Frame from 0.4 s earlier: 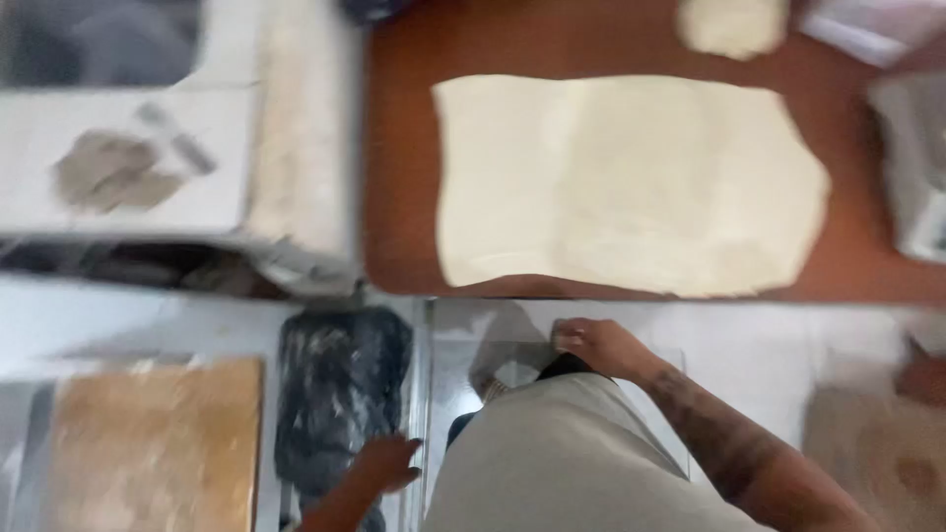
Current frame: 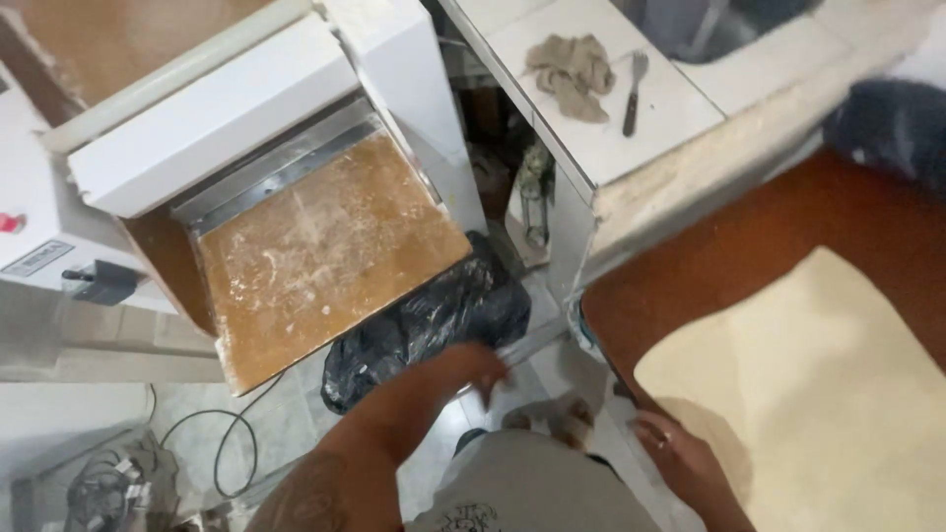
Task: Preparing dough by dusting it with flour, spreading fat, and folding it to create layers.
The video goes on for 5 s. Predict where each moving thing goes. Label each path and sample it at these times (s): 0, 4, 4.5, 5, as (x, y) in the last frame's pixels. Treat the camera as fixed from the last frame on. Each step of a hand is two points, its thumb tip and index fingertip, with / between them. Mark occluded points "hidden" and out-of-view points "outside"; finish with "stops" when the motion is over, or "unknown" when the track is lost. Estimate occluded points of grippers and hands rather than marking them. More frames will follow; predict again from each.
right hand: (642, 429)/(639, 416) outside outside outside

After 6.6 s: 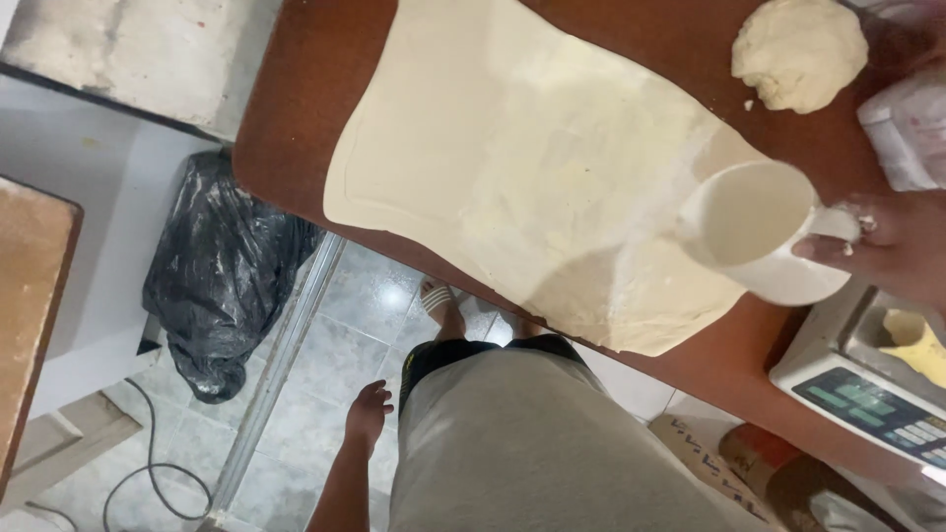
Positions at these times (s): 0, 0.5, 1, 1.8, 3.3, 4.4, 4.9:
white plastic pitcher: (766, 232) (710, 163) (655, 102) (673, 304) (767, 132) outside outside
left hand: (379, 393)/(387, 382) (375, 421)/(381, 412) (347, 410)/(352, 396) (312, 356)/(318, 336) (346, 394)/(350, 386) (282, 310)/(286, 297) (260, 292)/(268, 283)
right hand: (799, 237)/(795, 233) (722, 184)/(730, 178) (661, 125)/(697, 138) (688, 329)/(716, 340) (777, 147)/(793, 146) outside outside

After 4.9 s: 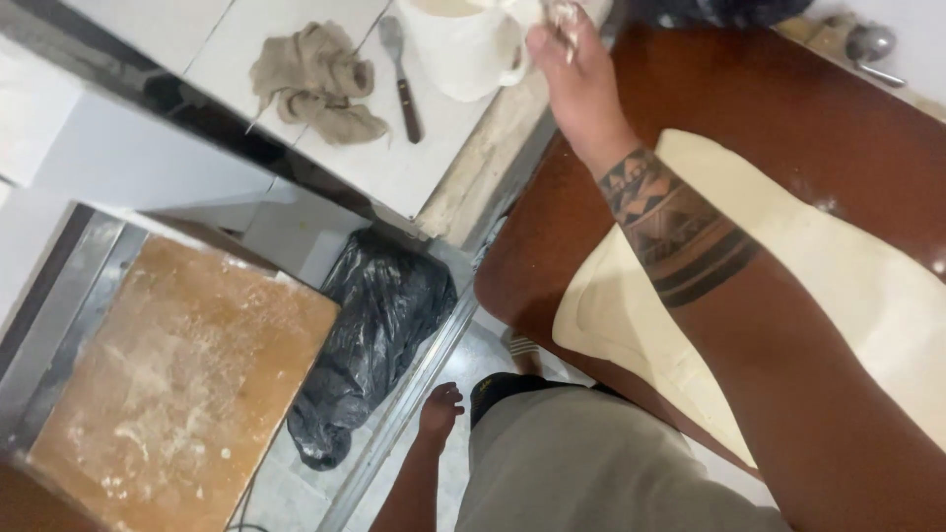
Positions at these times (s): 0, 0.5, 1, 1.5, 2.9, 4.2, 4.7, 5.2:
rolled dough sheet: (820, 296) (761, 333) (772, 333) (868, 349) (736, 289) stops
white plastic pitcher: (466, 41) (444, 45) (444, 45) (444, 45) (444, 45) hidden hidden hidden
left hand: (456, 396)/(458, 385) (500, 329)/(507, 319) (830, 403)/(830, 391) (935, 484)/(925, 455) (704, 320)/(685, 318) (832, 243)/(858, 213) (802, 275)/(831, 243) (752, 311)/(789, 291)
right hand: (540, 41)/(544, 52) (850, 481)/(861, 486) (878, 483)/(873, 486) outside (833, 255)/(833, 246) (847, 248)/(857, 221) (830, 309)/(882, 281) (783, 371)/(831, 353)

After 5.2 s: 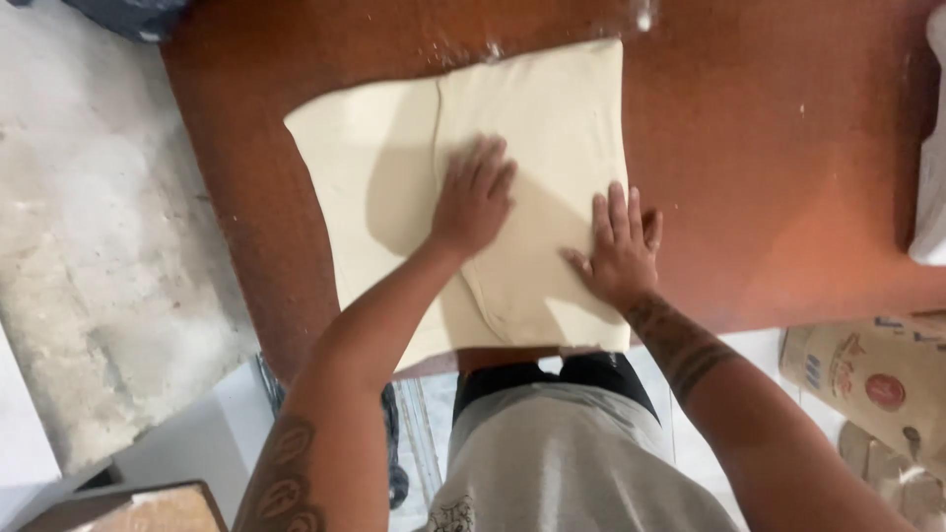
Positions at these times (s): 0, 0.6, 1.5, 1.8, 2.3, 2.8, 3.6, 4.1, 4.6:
yellow slab of fat: outside outside outside outside outside outside outside (829, 259) (702, 262)
left hand: (513, 204)/(517, 167) (554, 327)/(558, 286) (541, 329)/(538, 280) (619, 307)/(604, 271) (756, 257)/(715, 223) outside outside/(897, 181) (802, 240)/(768, 223) (643, 255)/(627, 240)
right hand: (563, 251)/(596, 196) (564, 298)/(598, 250) outside outside outside outside (945, 211)/(927, 179) (833, 234)/(822, 229) (702, 229)/(690, 226)

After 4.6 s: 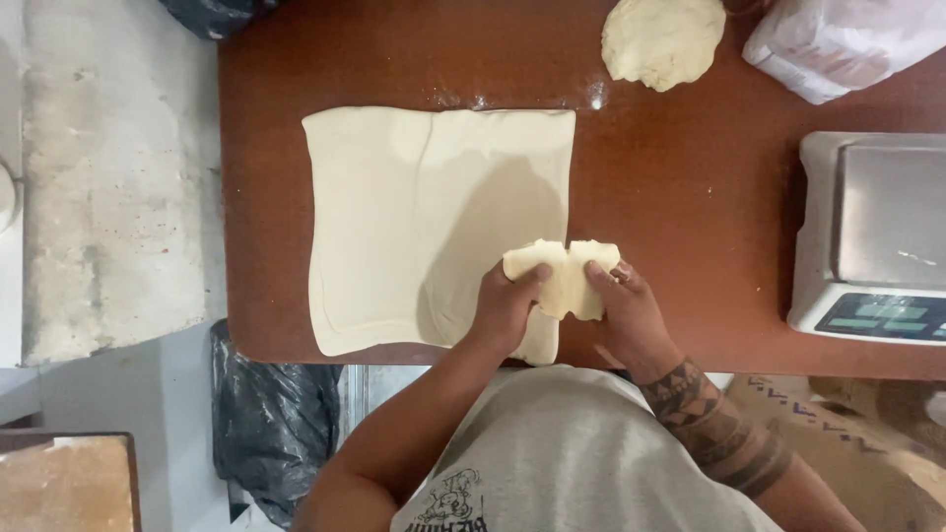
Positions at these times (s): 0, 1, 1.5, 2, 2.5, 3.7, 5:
yellow slab of fat: (588, 278) (742, 354) (900, 246) stops
small torn piece of fat: (535, 273) (494, 205) (494, 205) (494, 205) (494, 205) (467, 188) (485, 211)
white plastic scraper: outside outside outside outside (860, 249) (489, 170) (462, 120)
left hand: (548, 266)/(542, 258) (429, 227)/(420, 216) (479, 312)/(467, 293) (471, 365)/(459, 370) (466, 351)/(456, 333) (387, 455)/(379, 450) (423, 459)/(421, 453)
right hand: (597, 258)/(592, 258) (755, 341)/(750, 333) outside outside (888, 259)/(883, 245) (496, 188)/(483, 172) (470, 140)/(440, 141)

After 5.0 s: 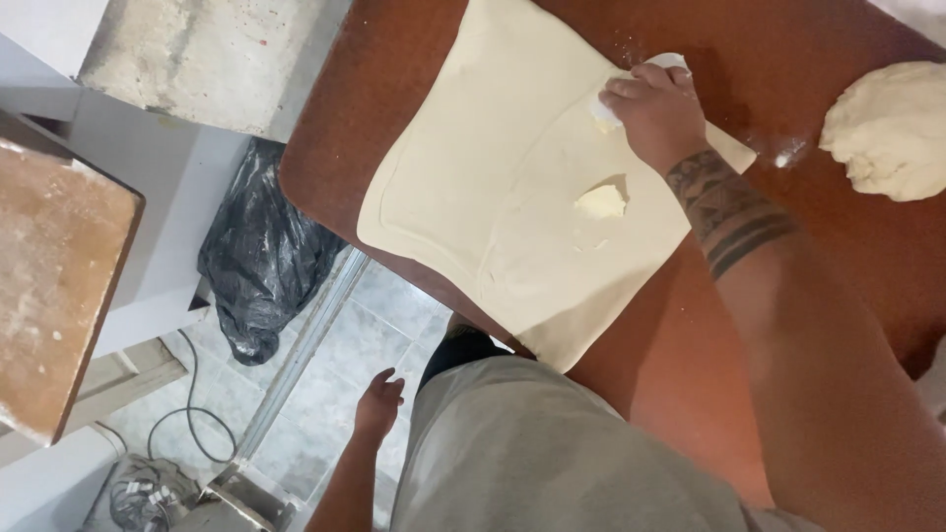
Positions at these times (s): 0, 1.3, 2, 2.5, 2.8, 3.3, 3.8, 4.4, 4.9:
white plastic scraper: (639, 89) (684, 104) (738, 160) (636, 301) (701, 233) (646, 282) (677, 214) (646, 249) (574, 339)
left hand: (398, 383)/(396, 374) (393, 409)/(399, 396) (391, 399)/(396, 390) (410, 387)/(411, 374) (400, 392)/(405, 382) (412, 402)/(417, 390) (397, 381)/(396, 367) (347, 340)/(358, 325) (317, 325)/(323, 313)
right hand: (638, 117)/(607, 99) (679, 138)/(650, 110) (738, 193)/(724, 153) (627, 308)/(604, 282) (711, 227)/(704, 209) (618, 288)/(610, 259) (661, 235)/(660, 221) (638, 268)/(647, 245) (567, 346)/(570, 324)

